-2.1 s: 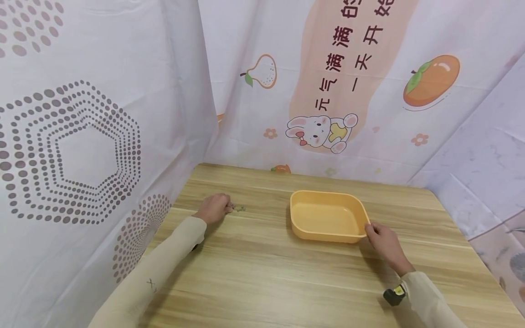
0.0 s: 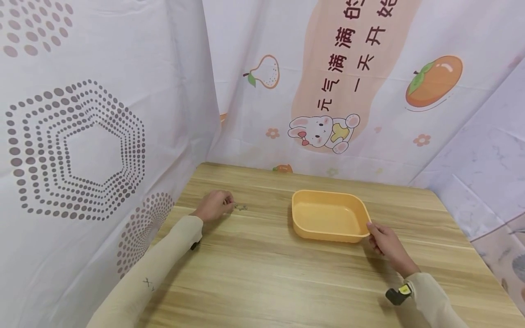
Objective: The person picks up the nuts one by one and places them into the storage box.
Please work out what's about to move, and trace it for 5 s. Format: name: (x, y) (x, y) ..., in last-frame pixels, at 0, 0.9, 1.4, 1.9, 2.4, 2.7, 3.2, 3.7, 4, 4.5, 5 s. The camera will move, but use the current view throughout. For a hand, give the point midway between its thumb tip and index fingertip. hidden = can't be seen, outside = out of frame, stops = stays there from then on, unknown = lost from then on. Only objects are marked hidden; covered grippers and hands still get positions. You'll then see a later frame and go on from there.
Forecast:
small metal nut: (232, 203) (237, 203) (240, 202) (244, 203) (248, 202) (251, 203) (259, 202) (265, 203) (270, 203) (278, 204) (284, 205)
left hand: (230, 207) (234, 205) (237, 205) (240, 205) (246, 205) (249, 205) (257, 205) (263, 205) (267, 206) (276, 206) (281, 209)

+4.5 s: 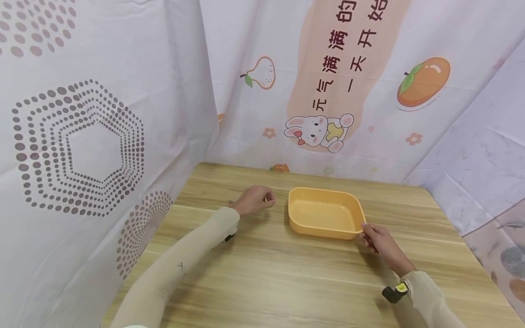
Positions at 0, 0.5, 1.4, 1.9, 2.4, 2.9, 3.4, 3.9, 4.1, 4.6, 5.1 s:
small metal nut: (274, 201) (281, 203) (289, 208) (291, 209) (292, 210) hidden hidden hidden hidden hidden hidden
left hand: (272, 204) (278, 206) (287, 210) (290, 213) (290, 213) (289, 212) (276, 208) (259, 206) (253, 204) (236, 203) (225, 204)

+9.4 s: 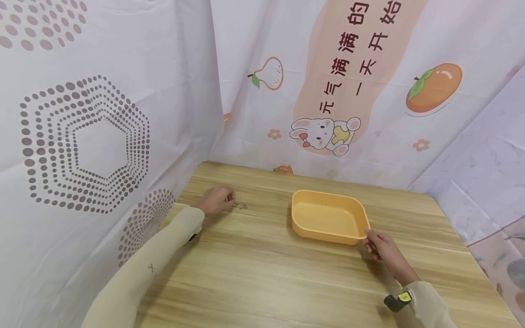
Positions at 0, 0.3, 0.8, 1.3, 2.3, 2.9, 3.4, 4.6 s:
small metal nut: (235, 201) (235, 201) (239, 201) (243, 201) (252, 202) (261, 202) (268, 202) (279, 204)
left hand: (231, 204) (232, 204) (235, 203) (240, 204) (251, 204) (259, 204) (265, 205) (277, 206)

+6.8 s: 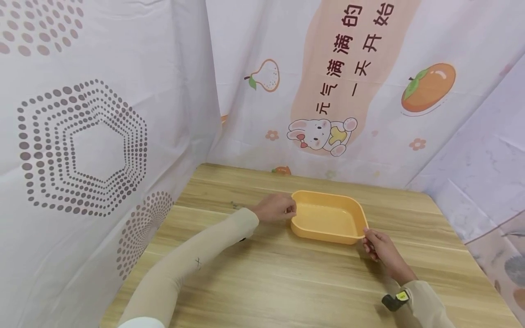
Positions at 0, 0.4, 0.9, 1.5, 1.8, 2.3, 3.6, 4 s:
small metal nut: (295, 213) (310, 221) (330, 232) stops
left hand: (293, 216) (293, 216) (283, 214) (266, 211) (256, 210) (240, 207) (229, 206) (229, 206)

